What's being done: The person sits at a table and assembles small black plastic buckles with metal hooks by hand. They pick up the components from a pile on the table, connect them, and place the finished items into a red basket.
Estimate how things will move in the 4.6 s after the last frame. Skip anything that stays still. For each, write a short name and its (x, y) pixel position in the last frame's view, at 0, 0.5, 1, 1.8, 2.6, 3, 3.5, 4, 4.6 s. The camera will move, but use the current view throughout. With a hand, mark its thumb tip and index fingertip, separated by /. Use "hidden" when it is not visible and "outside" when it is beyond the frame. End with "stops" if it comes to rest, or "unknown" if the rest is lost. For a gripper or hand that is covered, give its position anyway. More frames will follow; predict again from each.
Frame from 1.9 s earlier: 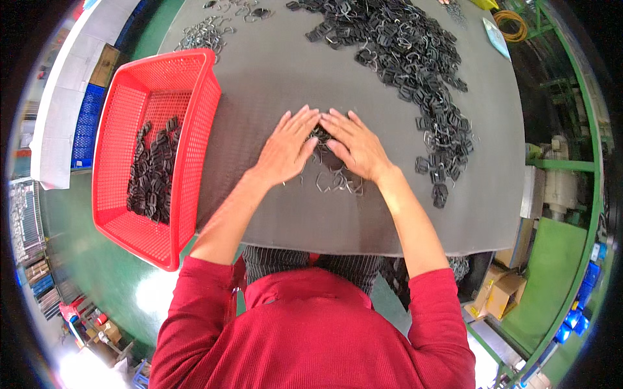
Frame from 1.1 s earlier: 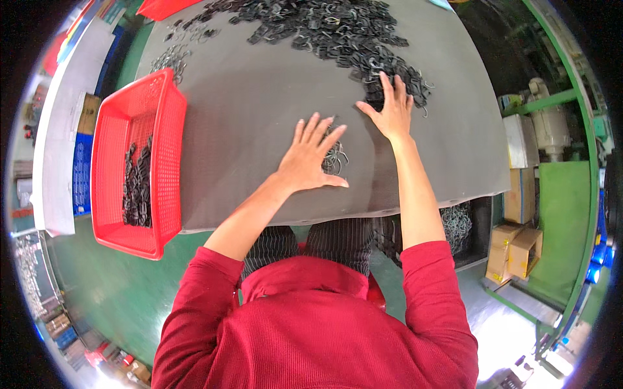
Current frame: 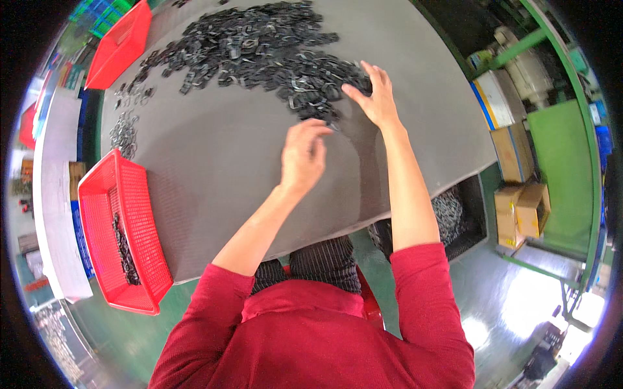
bunch of black buckles and hooks: (321, 86) (208, 157) (182, 206) stops
handful of black plastic buckles: hidden hidden hidden (197, 150) (165, 182) (194, 167) (178, 185) (93, 243) hidden
handful of black plastic buckles: hidden hidden hidden hidden (301, 125) (278, 134) (225, 146) hidden hidden
left hand: (317, 142)/(328, 133) (207, 148)/(202, 137) (202, 169)/(194, 159) (195, 134)/(199, 142) (166, 157)/(172, 158) (197, 162)/(191, 157) (175, 176)/(181, 172) (91, 259)/(88, 253) (207, 175)/(193, 171)
right hand: (347, 87)/(364, 66) (221, 142)/(212, 127) (282, 124)/(276, 109) (221, 112)/(233, 103) (280, 117)/(292, 119) (266, 120)/(268, 123) (224, 157)/(231, 140) (93, 234)/(88, 201) (221, 166)/(226, 168)

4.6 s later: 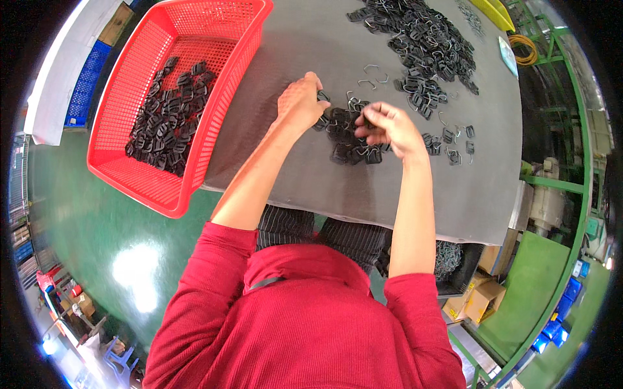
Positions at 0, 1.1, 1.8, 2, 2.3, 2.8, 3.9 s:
handful of black plastic buckles: (321, 98) (313, 94) (343, 105) (323, 90) (280, 104) (335, 120) (312, 106)
handful of black plastic buckles: (370, 121) (398, 62) (411, 102) (379, 98) (402, 113) (382, 118) (422, 128)
left hand: (327, 101)/(315, 86) (318, 91)/(316, 83) (343, 106)/(333, 99) (326, 92)/(318, 89) (295, 77)/(303, 84) (339, 127)/(326, 114) (318, 97)/(319, 101)
right hand: (366, 110)/(361, 113) (391, 51)/(392, 54) (405, 82)/(404, 83) (369, 102)/(390, 101) (397, 101)/(391, 97) (370, 119)/(381, 116) (417, 120)/(421, 123)

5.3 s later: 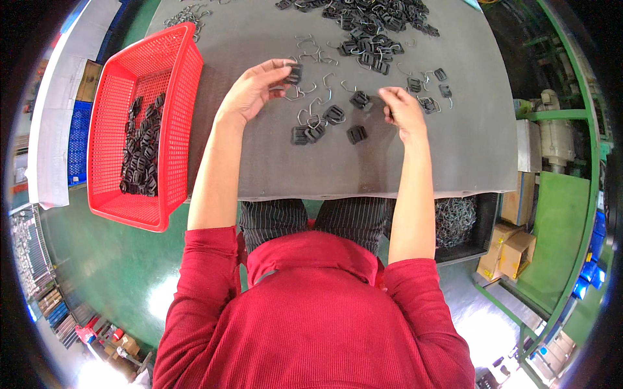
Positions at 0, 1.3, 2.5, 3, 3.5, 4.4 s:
handful of black plastic buckles: (290, 75) (306, 132) hidden hidden hidden hidden
bunch of black buckles and hooks: (372, 51) (372, 51) (365, 47) (359, 62) (373, 88) (373, 88)
handful of black plastic buckles: hidden hidden hidden hidden (303, 53) (289, 66)
left hand: (289, 66)/(295, 69) (311, 143)/(292, 134) (319, 75)/(319, 51) (360, 64)/(360, 56) (323, 51)/(321, 62) (301, 46)/(299, 58)
right hand: (380, 92)/(379, 94) (356, 134)/(364, 132) (368, 71)/(380, 40) (374, 65)/(369, 56) (392, 73)/(396, 65) (428, 63)/(423, 64)

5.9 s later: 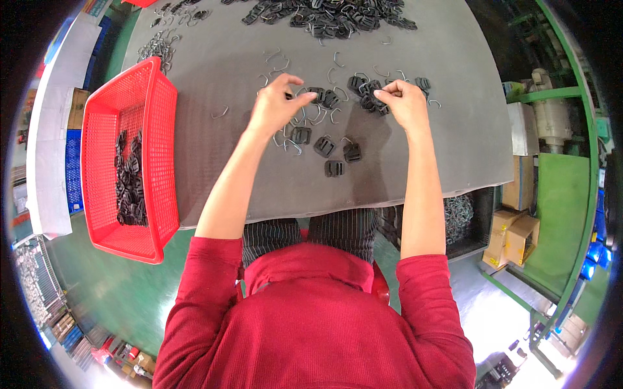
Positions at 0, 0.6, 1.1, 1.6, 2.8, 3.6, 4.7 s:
handful of black plastic buckles: (300, 96) (293, 108) (289, 115) (299, 133) (339, 161) hidden hidden
handful of black plastic buckles: (387, 95) (416, 112) (342, 94) (331, 142) (354, 145) hidden hidden
handful of black plastic buckles: hidden hidden hidden hidden (402, 94) (422, 93) (411, 104)
handful of black plastic buckles: hidden hidden hidden hidden hidden (312, 73) (328, 71)
left hand: (312, 98)/(299, 86) (307, 115)/(294, 102) (299, 123)/(291, 119) (304, 131)/(289, 121) (342, 173)/(337, 155) (360, 115)/(350, 118) (331, 78)/(322, 72)
right hand: (378, 93)/(385, 93) (420, 95)/(410, 92) (331, 101)/(339, 99) (324, 154)/(341, 136) (348, 151)/(361, 135) (428, 85)/(434, 91) (416, 84)/(407, 89)

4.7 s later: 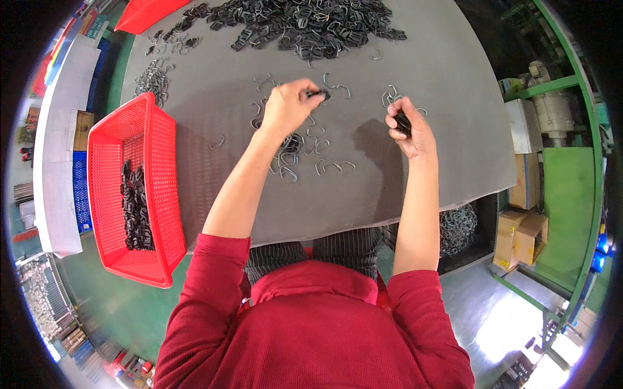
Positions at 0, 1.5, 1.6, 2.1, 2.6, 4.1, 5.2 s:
handful of black plastic buckles: (402, 122) (440, 149) (447, 151) (413, 142) (352, 117) hidden hidden
handful of black plastic buckles: (317, 94) (403, 125) (406, 121) (316, 110) (284, 142) hidden hidden
left hand: (322, 100)/(313, 94) (402, 133)/(398, 120) (406, 134)/(402, 122) (320, 93)/(311, 94) (295, 147)/(285, 134) (217, 156)/(216, 157) (189, 208)/(177, 205)
right hand: (407, 100)/(399, 105) (438, 141)/(441, 148) (445, 142)/(447, 150) (408, 118)/(399, 120) (344, 123)/(354, 110) (291, 106)/(298, 94) (286, 94)/(302, 65)

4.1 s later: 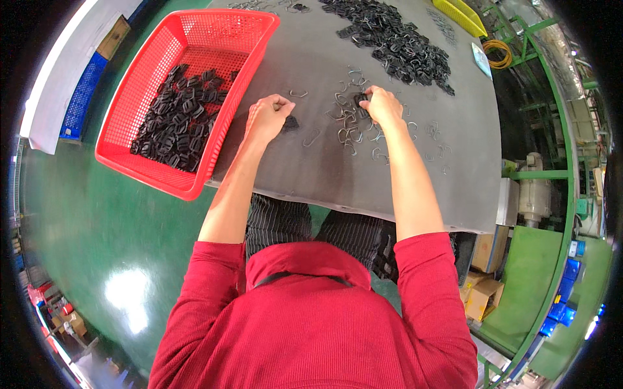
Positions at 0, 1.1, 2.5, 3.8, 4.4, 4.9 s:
pile of metal hooks: (352, 122) (352, 122) (367, 138) hidden hidden hidden
bunch of black buckles and hooks: hidden hidden (400, 65) (400, 65) (400, 65) (383, 72)
left hand: (293, 106)/(285, 107) (270, 127)/(255, 119) (357, 135)/(371, 117) (291, 108)/(293, 103) (345, 37)/(333, 24) (385, 64)/(382, 57)
right hand: (361, 102)/(370, 97) (387, 89)/(405, 77) (373, 137)/(380, 116) (455, 221)/(463, 215) (402, 110)/(432, 93) (370, 89)/(395, 59)

